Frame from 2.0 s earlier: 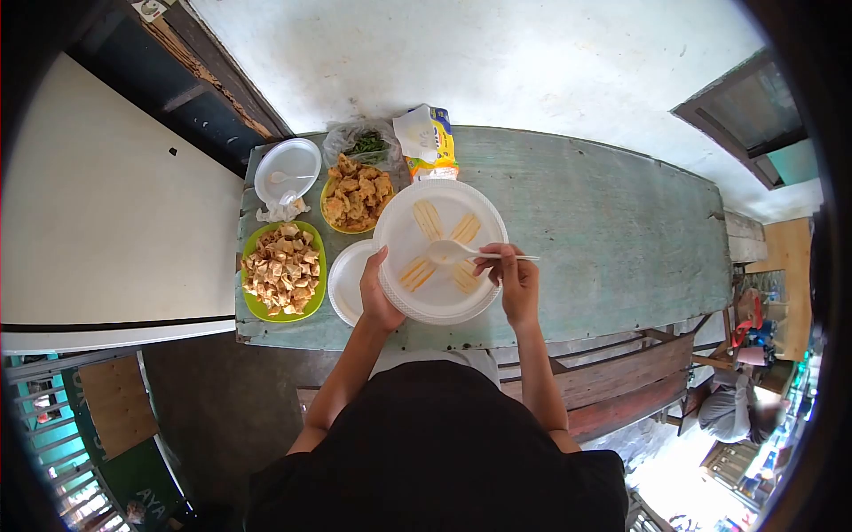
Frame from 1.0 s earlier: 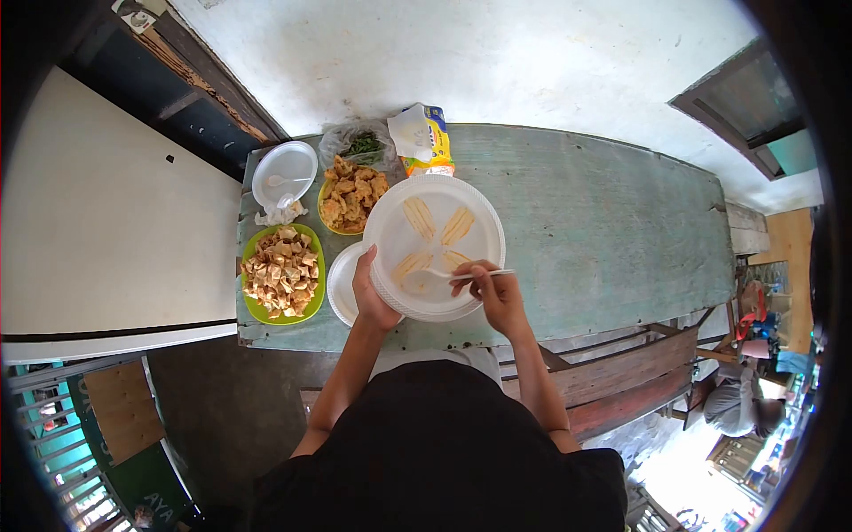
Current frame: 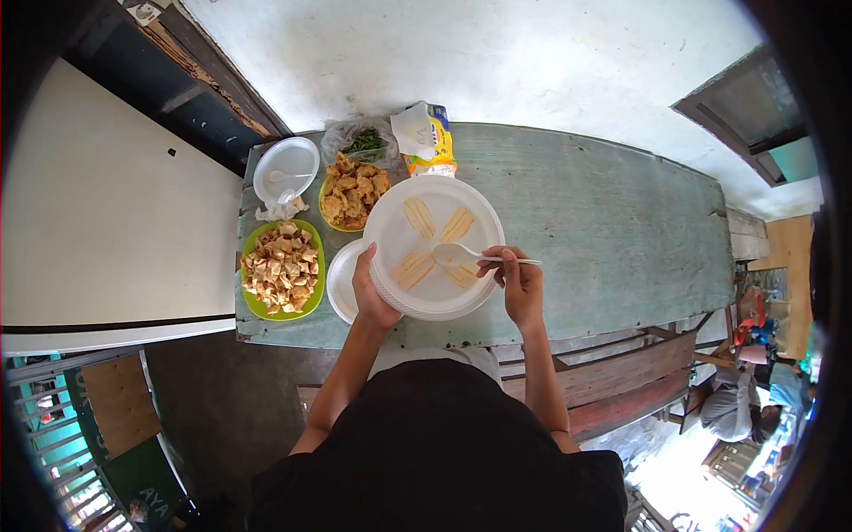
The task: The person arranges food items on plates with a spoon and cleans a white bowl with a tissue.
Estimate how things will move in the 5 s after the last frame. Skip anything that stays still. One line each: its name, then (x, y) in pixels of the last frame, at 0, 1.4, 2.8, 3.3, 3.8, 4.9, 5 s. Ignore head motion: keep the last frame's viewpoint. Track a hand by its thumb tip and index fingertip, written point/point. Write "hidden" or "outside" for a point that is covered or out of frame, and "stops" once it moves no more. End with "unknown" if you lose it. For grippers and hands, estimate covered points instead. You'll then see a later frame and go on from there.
white plate with orange sauce streaks: (434, 247) (441, 235) (446, 239) (433, 220) (437, 217) stops
white plastic spoon: (481, 257) (484, 246) (476, 251) (504, 236) (453, 237) (459, 226) (479, 221)
left hand: (369, 244)/(403, 228) (391, 271)/(406, 245) (395, 270)/(412, 246) (394, 254)/(408, 235) (426, 280)/(414, 246) (422, 269)/(417, 236) (416, 267)/(414, 234)
right hand: (504, 251)/(482, 261) (506, 243)/(486, 246) (497, 246)/(477, 253) (536, 237)/(511, 235) (487, 234)/(464, 234) (486, 226)/(465, 227) (502, 223)/(481, 222)

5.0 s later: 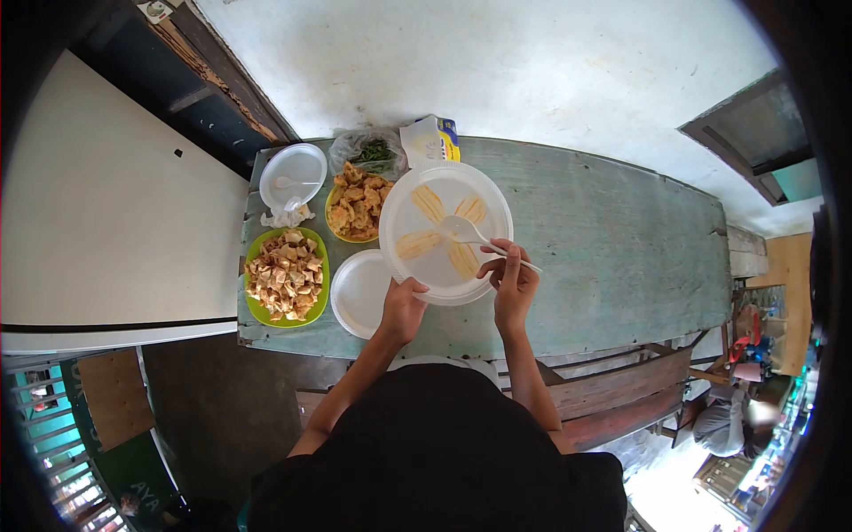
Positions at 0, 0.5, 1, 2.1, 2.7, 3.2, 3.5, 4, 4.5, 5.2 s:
white plate with orange sauce streaks: (446, 233) (444, 223) (449, 227) (444, 239) (449, 241) (443, 240) (442, 249) (430, 249) (448, 264) (429, 239)
white plastic spoon: (487, 245) (488, 259) (480, 259) (482, 279) (469, 292) (482, 270) (496, 260) (492, 267) (500, 274) (438, 295)
left hand: (423, 286)/(422, 253) (430, 284)/(414, 246) (433, 292)/(423, 258) (426, 302)/(419, 270) (429, 306)/(421, 272) (426, 304)/(417, 268) (404, 287)/(421, 267) (411, 303)/(417, 272) (419, 317)/(416, 279) (408, 301)/(423, 282)
right hand: (509, 248)/(489, 245) (493, 260)/(492, 258) (475, 272)/(479, 275) (483, 288)/(488, 290) (475, 294)/(479, 297) (487, 278)/(490, 280) (501, 269)/(502, 271) (498, 279)/(498, 278) (503, 283)/(506, 284) (452, 304)/(452, 302)

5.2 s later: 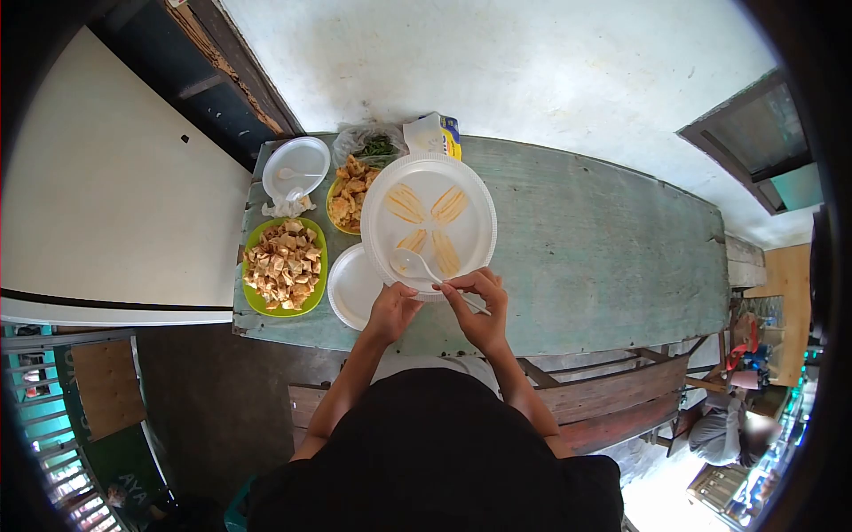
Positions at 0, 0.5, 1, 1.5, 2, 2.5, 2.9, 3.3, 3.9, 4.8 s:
white plastic spoon: (435, 278) (455, 272) (468, 265) (461, 273) (481, 256) (442, 261) (436, 259) (436, 261) (427, 262) (448, 261)
right hand: (449, 288)/(449, 286) (469, 277)/(469, 276) (481, 274)/(482, 274) (478, 280)/(478, 279) (492, 266)/(492, 264) (454, 268)/(455, 266) (450, 271)/(451, 268) (446, 273)/(447, 270) (434, 275)/(435, 273) (453, 273)/(453, 271)

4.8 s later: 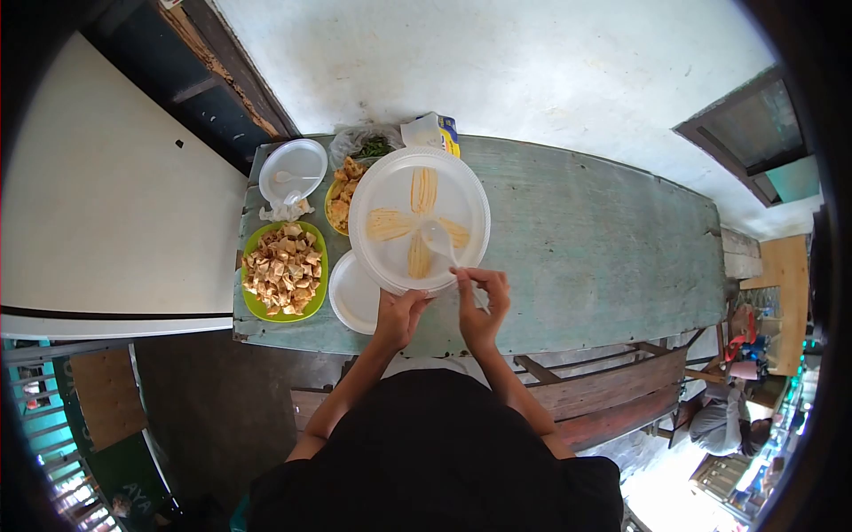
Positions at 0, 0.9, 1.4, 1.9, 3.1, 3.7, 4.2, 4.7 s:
white plate with orange sauce streaks: (419, 221) (352, 289) (225, 295) (220, 273) (229, 272) (237, 273) (274, 261) (273, 260)
white plastic spoon: (454, 263) (481, 249) (383, 268) (333, 261) (328, 259) (340, 261) (309, 262) (302, 264)
brown fried tofu piece: hidden hidden hidden hidden (305, 259) (317, 259) (282, 263) (279, 252)
left hand: (422, 291)/(411, 259) (311, 328)/(320, 304) (204, 336)/(210, 312) (192, 305)/(206, 286) (199, 300)/(214, 280) (204, 298)/(220, 280) (233, 283)/(254, 264) unknown
right hand: (459, 275)/(460, 273) (492, 258)/(492, 256) (403, 270)/(397, 271) (341, 264)/(342, 262) (339, 257)/(336, 258) (358, 258)/(354, 261) (329, 254)/(325, 258) (319, 256)/(317, 260)

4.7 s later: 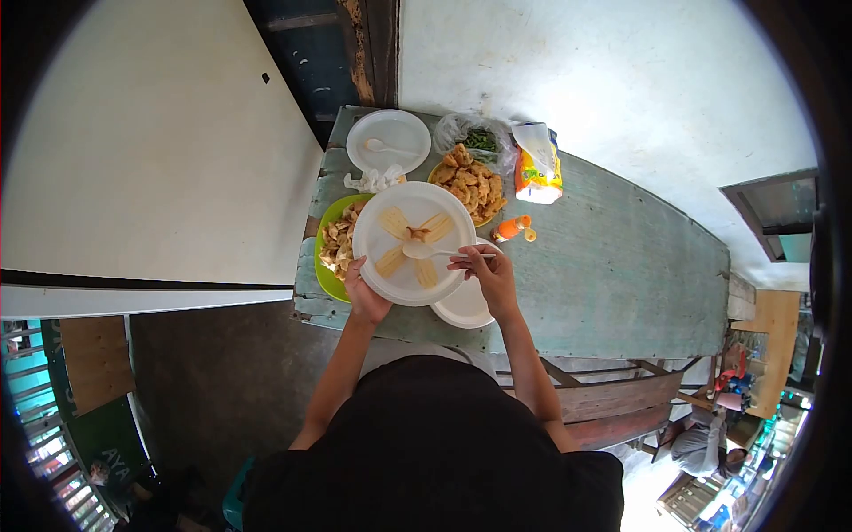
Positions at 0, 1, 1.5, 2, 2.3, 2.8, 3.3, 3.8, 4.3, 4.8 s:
white plate with orange sauce streaks: (397, 239) (396, 236) (325, 239) (330, 242) (333, 244) (337, 247) (381, 250) (382, 230) (394, 227) (384, 226)
white plastic spoon: (446, 253) (469, 228) (445, 252) (444, 262) (439, 262) (454, 255) (437, 260) (437, 255) (436, 251) (437, 248)
brown fried tofu piece: (417, 234) (394, 231) (318, 233) (324, 236) (327, 237) (333, 239) (379, 241) (378, 222) (390, 221) (378, 220)
pale fried tofu piece: hidden hidden hidden (415, 253) (418, 253) (430, 244) (401, 257) (402, 241) (406, 223) (394, 224)
right hand: (473, 248)/(462, 250) (499, 232)/(487, 232) (458, 251)/(454, 254) (466, 257)/(455, 260) (461, 262)/(450, 264) (482, 260)/(471, 259) (474, 255)/(462, 257) (467, 262)/(454, 261) (447, 264)/(444, 256) (459, 265)/(452, 261)

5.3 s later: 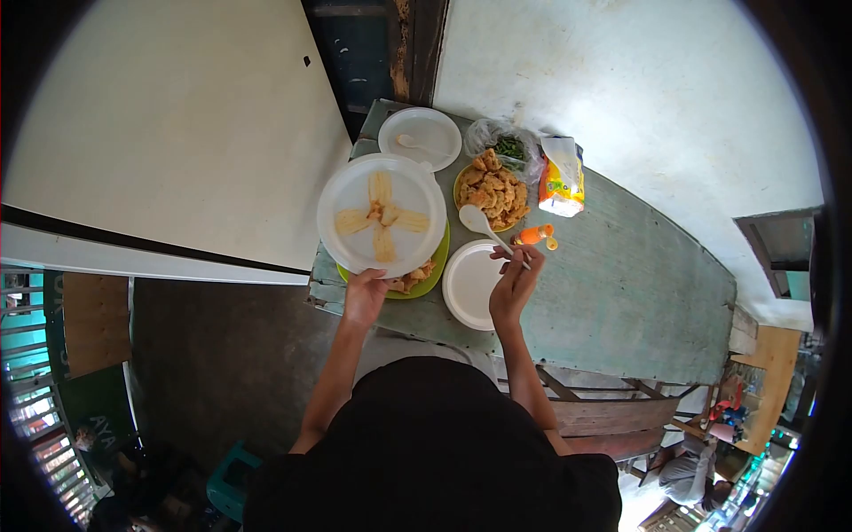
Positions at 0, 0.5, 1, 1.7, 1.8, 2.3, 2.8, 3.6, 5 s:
white plate with orange sauce streaks: (382, 217) (346, 228) (351, 239) (330, 240) (333, 241) (340, 243) (348, 244) (350, 247) (362, 257)
white plastic spoon: (494, 235) (454, 249) (456, 251) (452, 239) (453, 239) (452, 243) (454, 247) (448, 249) (464, 245)
brown fried tofu piece: (375, 211) (339, 221) (346, 233) (322, 234) (326, 234) (333, 235) (340, 237) (344, 241) (357, 252)
pale fried tofu piece: (389, 215) (351, 230) (355, 243) (333, 243) (335, 244) (343, 246) (350, 247) (352, 251) (363, 262)
left hand: (381, 271)/(378, 244) (321, 273)/(329, 249) (310, 271)/(325, 250) (292, 275)/(303, 253) (296, 275)/(307, 253) unknown
right hand: (518, 253)/(515, 248) (471, 249)/(465, 251) (474, 248)/(465, 249) (471, 239)/(462, 241) (476, 237)/(465, 240) (479, 240)/(467, 243) (474, 244)/(462, 248) (470, 246)/(458, 248) (499, 241)/(482, 243)

